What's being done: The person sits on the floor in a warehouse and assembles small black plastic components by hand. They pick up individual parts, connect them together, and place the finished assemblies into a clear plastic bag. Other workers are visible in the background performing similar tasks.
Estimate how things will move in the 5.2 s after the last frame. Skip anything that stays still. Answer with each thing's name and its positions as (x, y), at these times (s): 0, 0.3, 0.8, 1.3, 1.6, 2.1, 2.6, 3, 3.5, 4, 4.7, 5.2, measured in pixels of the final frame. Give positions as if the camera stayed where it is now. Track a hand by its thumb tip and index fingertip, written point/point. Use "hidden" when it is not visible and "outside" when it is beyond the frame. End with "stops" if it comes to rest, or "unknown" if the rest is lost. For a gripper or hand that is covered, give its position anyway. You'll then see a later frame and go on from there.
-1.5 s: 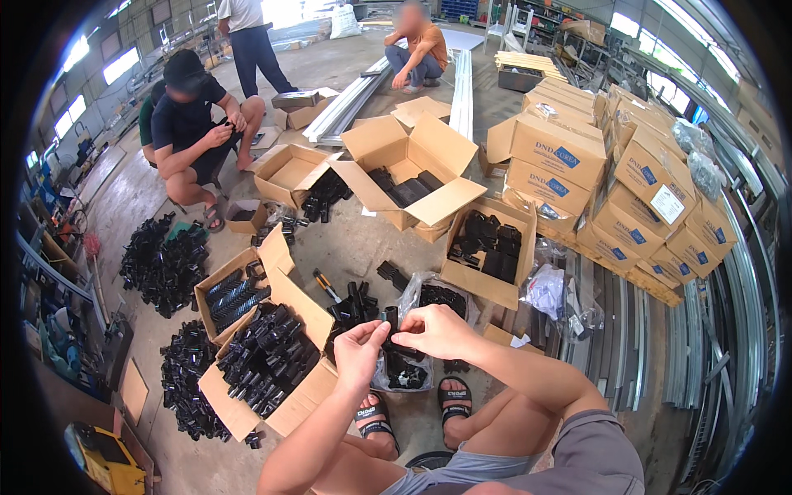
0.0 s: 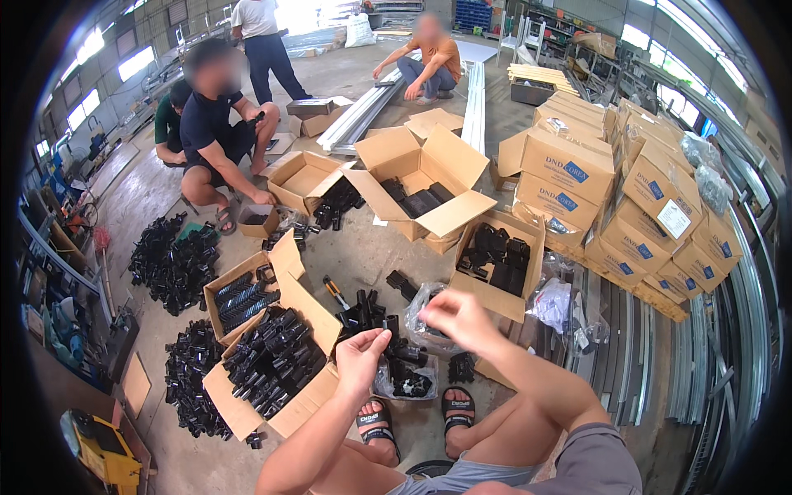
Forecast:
black tubular plastic component: (392, 332) (399, 336) (395, 335) (397, 334) (393, 336) (394, 337) (398, 336) (395, 332) (394, 334) (393, 334) (378, 335) (369, 334)
left hand: (388, 334)/(385, 333) (394, 338)/(392, 335) (391, 337)/(388, 333) (392, 337)/(389, 334) (389, 334)/(386, 332) (388, 331)/(389, 330) (394, 329)/(415, 338) (391, 330)/(401, 338) (393, 330)/(401, 341) (393, 331)/(399, 343) (379, 331)/(387, 339) (369, 329)/(379, 341)
right hand: (424, 314)/(427, 313) (404, 347)/(413, 342) (402, 342)/(411, 339) (402, 345)/(412, 342) (396, 351)/(408, 338) (399, 348)/(406, 346) (405, 339)/(403, 345) (405, 338)/(406, 344) (403, 343)/(408, 344) (401, 347)/(407, 345) (458, 241)/(470, 214) (498, 196)/(514, 176)

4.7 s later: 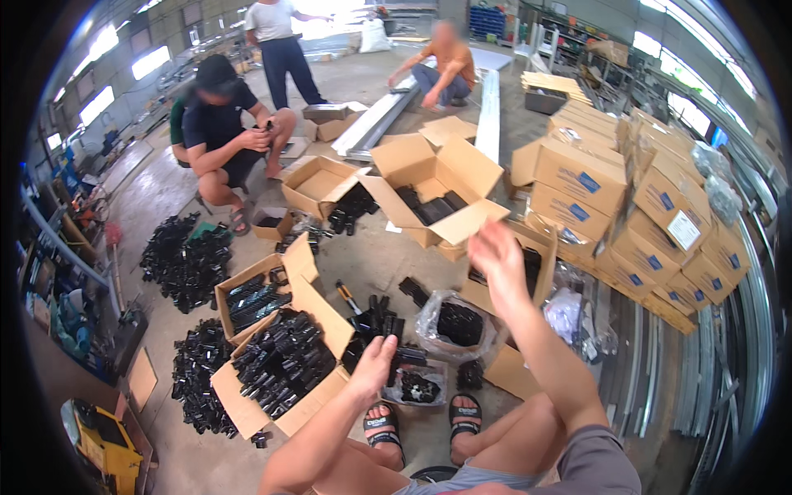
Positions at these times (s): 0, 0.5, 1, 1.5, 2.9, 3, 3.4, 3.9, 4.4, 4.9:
right hand: (474, 250)/(485, 223) (514, 206)/(530, 186) (522, 204)/(530, 189) (524, 202)/(527, 193) (632, 199)/(634, 185) (688, 230)/(692, 211) (738, 302)/(748, 288) (718, 271)/(725, 244) (611, 187)/(610, 167) (599, 188)/(599, 163)

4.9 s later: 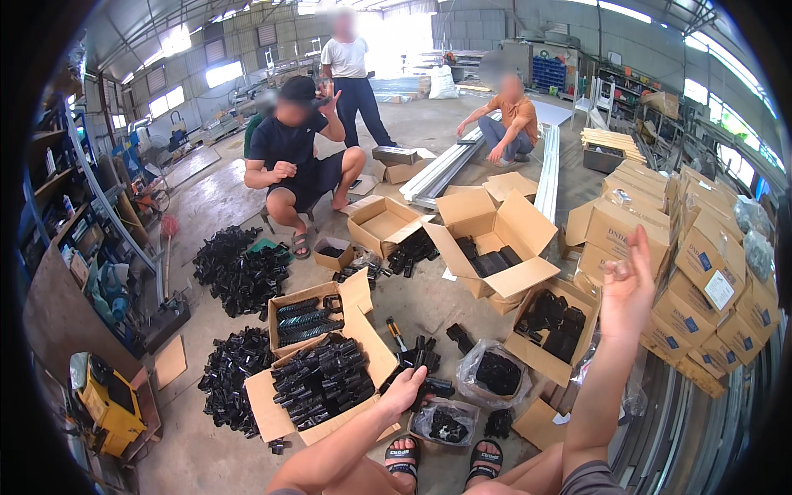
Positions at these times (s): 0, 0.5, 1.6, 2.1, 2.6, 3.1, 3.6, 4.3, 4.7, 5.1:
right hand: (634, 250)/(637, 227) (472, 327)/(454, 270) (551, 325)/(542, 317) (561, 317)/(558, 323) (557, 319)/(553, 325) (558, 321)/(554, 328) (556, 321)/(553, 329) (547, 331)/(552, 324) (545, 332)/(550, 326) (524, 341)/(522, 337)

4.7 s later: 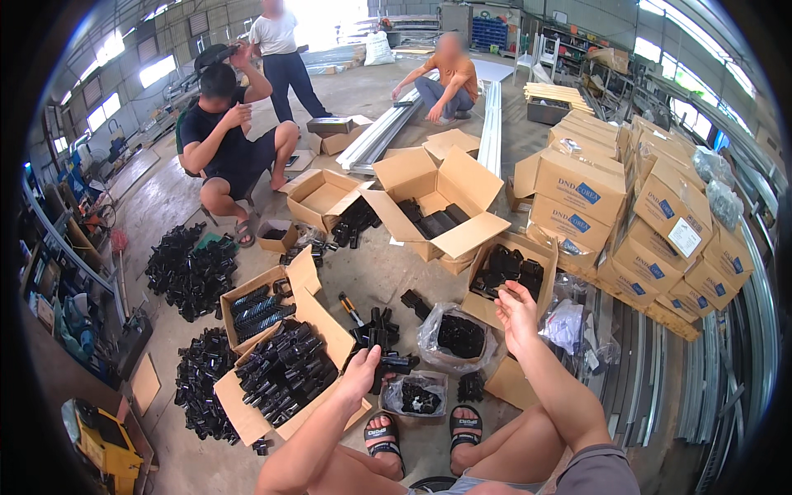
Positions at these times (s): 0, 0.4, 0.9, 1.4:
black tubular plastic component: (377, 348) (380, 350) (400, 357) (401, 354)
left hand: (377, 345)/(385, 359) (381, 347)/(387, 361) (403, 359)/(405, 364) (399, 354)/(406, 360)
right hand: (502, 292)/(506, 284) (481, 304)/(479, 299) (411, 366)/(414, 364) (412, 364)/(415, 361)

